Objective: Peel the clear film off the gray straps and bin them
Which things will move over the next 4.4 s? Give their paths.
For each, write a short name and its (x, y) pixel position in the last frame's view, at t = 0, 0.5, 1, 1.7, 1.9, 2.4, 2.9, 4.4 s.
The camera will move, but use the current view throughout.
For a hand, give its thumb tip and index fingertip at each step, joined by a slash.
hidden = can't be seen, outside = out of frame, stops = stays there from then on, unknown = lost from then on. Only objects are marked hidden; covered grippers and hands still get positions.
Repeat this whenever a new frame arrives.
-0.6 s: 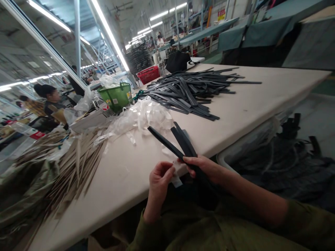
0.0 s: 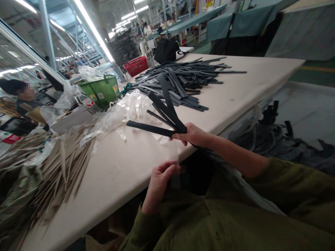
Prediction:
bunch of gray straps: (172, 120) (173, 121) (228, 142) (254, 149) (259, 154) (264, 150) (265, 147) (217, 171)
clear film sleeve: (175, 155) (178, 158) (165, 140) (166, 141) (166, 141) (167, 142) (168, 142) (171, 154)
gray strap: hidden hidden hidden hidden (207, 168) (207, 168) (207, 165) (195, 171)
left hand: (176, 165)/(177, 162) (184, 177)/(185, 178) (160, 146)/(160, 149) (166, 150)/(168, 150) (167, 149)/(169, 150) (169, 152)/(171, 152) (170, 154)/(172, 154) (213, 181)/(213, 179)
right hand: (172, 138)/(172, 140) (174, 136)/(173, 138) (216, 159)/(215, 161) (234, 166)/(231, 165) (238, 169)/(234, 168) (242, 167)/(238, 167) (240, 167)/(237, 165) (225, 188)/(223, 191)

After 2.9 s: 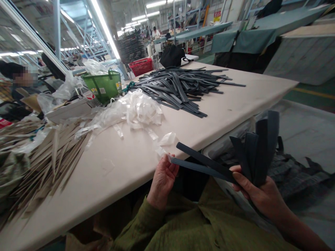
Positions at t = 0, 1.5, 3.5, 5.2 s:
bunch of gray straps: (258, 157) (210, 176) hidden outside
clear film sleeve: (165, 144) (167, 156) (168, 155) (217, 217)
gray strap: (202, 169) (189, 174) (190, 175) (217, 217)
left hand: (166, 155)/(168, 156) (206, 185)/(205, 184) (225, 206)/(222, 202) (191, 154)/(191, 149)
right hand: (232, 173)/(230, 172) (216, 193)/(215, 196) unknown

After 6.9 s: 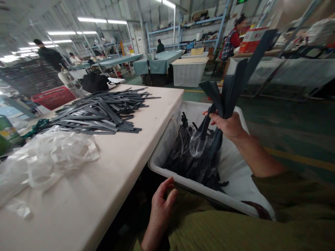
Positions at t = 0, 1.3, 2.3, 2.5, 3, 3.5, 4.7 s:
bunch of gray straps: (228, 96) (172, 151) (137, 184) (140, 179) (145, 163) (141, 162) (162, 146)
clear film sleeve: hidden hidden hidden hidden (24, 202) (66, 198) (88, 150)
left hand: (174, 189)/(172, 178) (164, 194)/(163, 187) (129, 195)/(135, 202) (129, 194)/(138, 199) (41, 202)/(31, 205) (86, 207)/(91, 206) (98, 153)/(94, 155)
right hand: (208, 113)/(205, 114) (167, 153)/(166, 152) (143, 204)/(151, 210) (141, 194)/(151, 203) (141, 177)/(152, 187) (137, 176)/(140, 185) (157, 152)/(158, 161)

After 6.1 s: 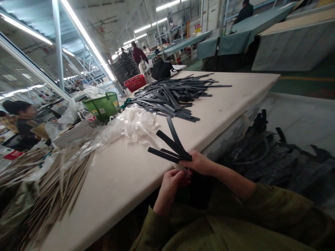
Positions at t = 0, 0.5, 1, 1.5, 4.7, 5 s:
bunch of gray straps: (177, 148) (228, 169) (219, 175) (209, 173) (227, 181) (271, 182)
clear film sleeve: (179, 167) (161, 155) (160, 154) (161, 153) (158, 165) (165, 168)
gray strap: hidden (198, 173) (195, 182) (191, 178) (188, 180) (211, 192)
left hand: (185, 169)/(187, 173) (169, 158)/(172, 164) (171, 162)/(175, 166) (185, 170)/(187, 173) (221, 200)/(223, 198) (206, 188)/(210, 189)
right hand: (179, 164)/(183, 166) (220, 188)/(222, 194) (215, 191)/(224, 204) (205, 187)/(213, 198) (220, 192)/(224, 200) (239, 200)/(228, 189)

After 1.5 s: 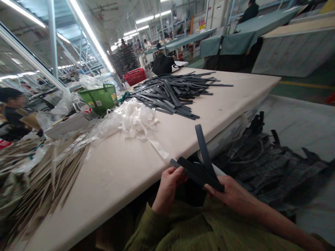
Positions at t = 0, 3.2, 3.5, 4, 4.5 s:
bunch of gray straps: (207, 171) (225, 179) (269, 182) (276, 210) (264, 164)
clear film sleeve: (159, 149) (156, 160) (163, 164) (186, 175) (201, 230)
gray strap: (188, 174) (186, 177) (208, 189) (194, 180) (201, 230)
left hand: (184, 167)/(185, 170) (218, 197)/(219, 195) (204, 185)/(207, 187) (180, 167)/(183, 165) (173, 160)/(174, 155)
right hand: (203, 184)/(209, 195) (218, 189)/(220, 197) (236, 197)/(226, 186) (236, 197)/(224, 193) (254, 195)/(244, 197)

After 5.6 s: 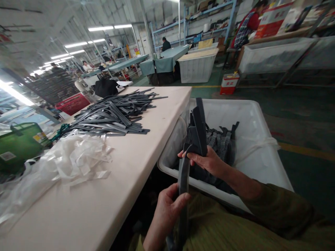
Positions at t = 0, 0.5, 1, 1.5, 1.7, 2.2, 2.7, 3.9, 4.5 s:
bunch of gray straps: (198, 136) (274, 113) (206, 110) (184, 147) (183, 149) (185, 147) (150, 181) (142, 165) (127, 168)
clear film sleeve: (183, 181) (206, 176) (195, 129) hidden hidden hidden hidden hidden hidden
gray strap: (183, 181) (211, 168) (195, 129) hidden hidden hidden hidden hidden hidden
clear film sleeve: hidden hidden hidden hidden hidden hidden hidden (116, 184) (130, 198)
left hand: (190, 194)/(190, 190) (202, 195)/(204, 188) (166, 201)/(163, 190) (164, 207)/(161, 197) (167, 206)/(162, 196) (165, 204)/(163, 193) (146, 190)/(151, 198) (122, 203)/(126, 195) (127, 204)/(124, 193)
right hand: (186, 154)/(180, 156) (233, 132)/(228, 133) (200, 120)/(200, 117) (185, 150)/(185, 148) (182, 155)/(183, 155) (183, 156)/(182, 158) (153, 203)/(160, 208) (140, 180)/(142, 187) (126, 185)/(129, 188)

